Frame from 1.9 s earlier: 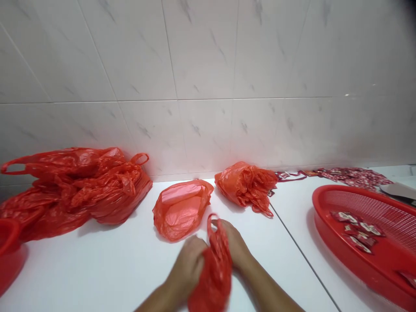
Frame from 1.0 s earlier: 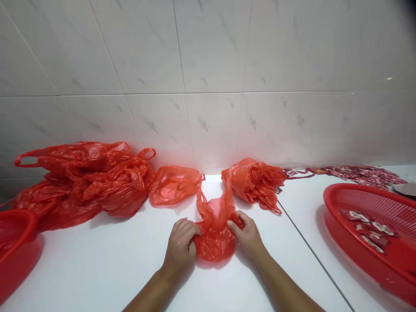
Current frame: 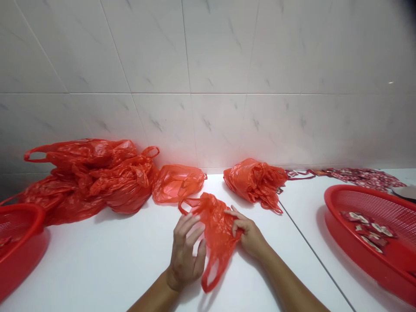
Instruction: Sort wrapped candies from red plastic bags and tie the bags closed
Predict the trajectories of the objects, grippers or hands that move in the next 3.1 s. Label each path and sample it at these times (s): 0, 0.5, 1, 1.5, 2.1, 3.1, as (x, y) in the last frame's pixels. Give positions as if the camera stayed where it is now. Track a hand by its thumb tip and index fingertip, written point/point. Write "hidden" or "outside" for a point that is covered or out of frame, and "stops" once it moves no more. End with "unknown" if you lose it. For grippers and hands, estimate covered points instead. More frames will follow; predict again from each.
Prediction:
red plastic bag: (217, 231) (214, 229) (208, 227) (203, 225) (216, 240) (221, 235)
left hand: (199, 238)/(205, 229) (198, 236)/(205, 240) unknown
right hand: (237, 236)/(235, 240) (240, 235)/(238, 234) (235, 255)/(227, 241) (209, 267)/(198, 253) (220, 255)/(227, 220) (231, 248)/(227, 217)

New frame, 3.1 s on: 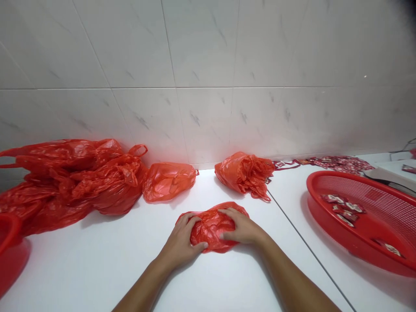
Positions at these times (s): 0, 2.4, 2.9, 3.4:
red plastic bag: (213, 228) (217, 220) (217, 219) (219, 223)
left hand: (202, 243)/(203, 222) (201, 229)/(201, 217) (201, 228)/(200, 217) (203, 232)/(203, 218)

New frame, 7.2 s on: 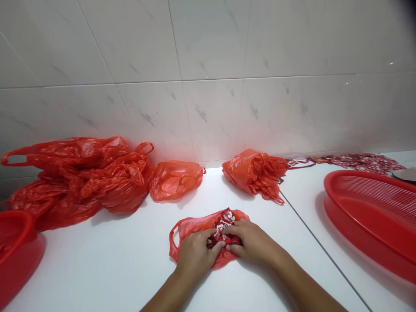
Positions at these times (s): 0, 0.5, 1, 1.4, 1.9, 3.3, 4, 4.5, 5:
red plastic bag: (208, 236) (219, 243) (218, 242) (213, 240) (222, 245) stops
handful of wrapped candies: (223, 231) (218, 232) (219, 233) (219, 234) (221, 226) (221, 230) (220, 235) stops
left hand: (221, 244)/(222, 238) (203, 230)/(209, 224) (205, 237)/(209, 232) (224, 258)/(230, 253) (204, 237)/(208, 236) (207, 238)/(215, 234) (204, 235)/(213, 231) (199, 232)/(206, 228) (197, 231)/(205, 230)
right hand: (231, 250)/(224, 243) (233, 226)/(233, 234) (234, 224)/(237, 232) (234, 221)/(239, 231) (237, 215)/(244, 226) (245, 220)/(241, 217) (233, 229)/(233, 224) (225, 240)/(224, 242) (234, 226)/(237, 223)

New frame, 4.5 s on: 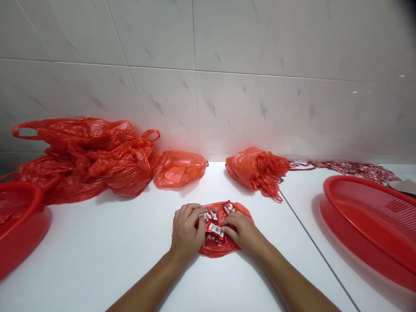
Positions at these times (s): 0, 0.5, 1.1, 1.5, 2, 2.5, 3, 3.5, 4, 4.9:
red plastic bag: (216, 232) (218, 232) (218, 230) (218, 229) (216, 217) (219, 220) (217, 219) (219, 222) (219, 236) (210, 234)
handful of wrapped candies: (215, 224) (217, 224) (215, 224) (214, 226) (216, 216) (218, 220) (218, 220) (216, 213) (221, 241) hidden
left hand: (201, 216)/(208, 214) (199, 216)/(206, 215) (197, 213)/(202, 212) (192, 212)/(189, 206) (178, 197)/(172, 205) (174, 201)/(178, 200) (176, 204)/(181, 204) (186, 213)/(169, 181) (206, 225)/(197, 193) (218, 264)/(236, 226)
right hand: (224, 226)/(222, 228) (232, 216)/(235, 214) (225, 220)/(226, 220) (244, 221)/(245, 201) (263, 198)/(259, 190) (262, 202)/(262, 203) (241, 216)/(246, 223) (269, 207)/(265, 186) (237, 220)/(241, 191) unknown

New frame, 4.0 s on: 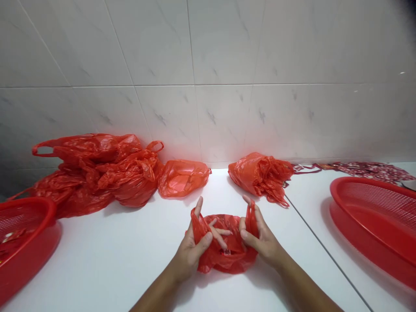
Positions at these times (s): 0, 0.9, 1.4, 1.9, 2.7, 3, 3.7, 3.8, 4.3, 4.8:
red plastic bag: (225, 244) (217, 243) (217, 245) (215, 243) (218, 242) (218, 243) (219, 254) (218, 255) (221, 251) (215, 224)
left hand: (211, 233)/(201, 201) (226, 275)/(243, 234) (228, 258)/(231, 238) (230, 250)/(232, 246) (231, 259)/(233, 259) (231, 267)/(234, 264) (219, 230)/(229, 238) (222, 233)/(227, 249) (215, 225)/(212, 233) (179, 202)/(177, 208)

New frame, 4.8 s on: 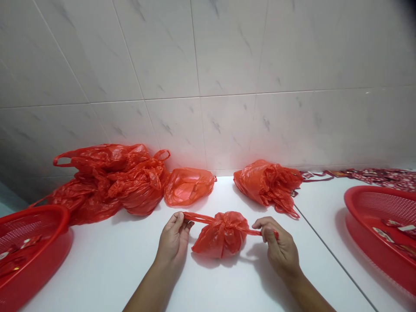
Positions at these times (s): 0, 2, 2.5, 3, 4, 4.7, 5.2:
red plastic bag: (222, 236) (228, 254) (227, 253) (227, 248) hidden hidden hidden
right hand: (267, 227)/(265, 243) (233, 241)/(236, 246) (234, 239)/(233, 247) (234, 259)/(231, 226) (240, 243)/(236, 224) (240, 237)/(235, 226) (241, 237)/(235, 226)

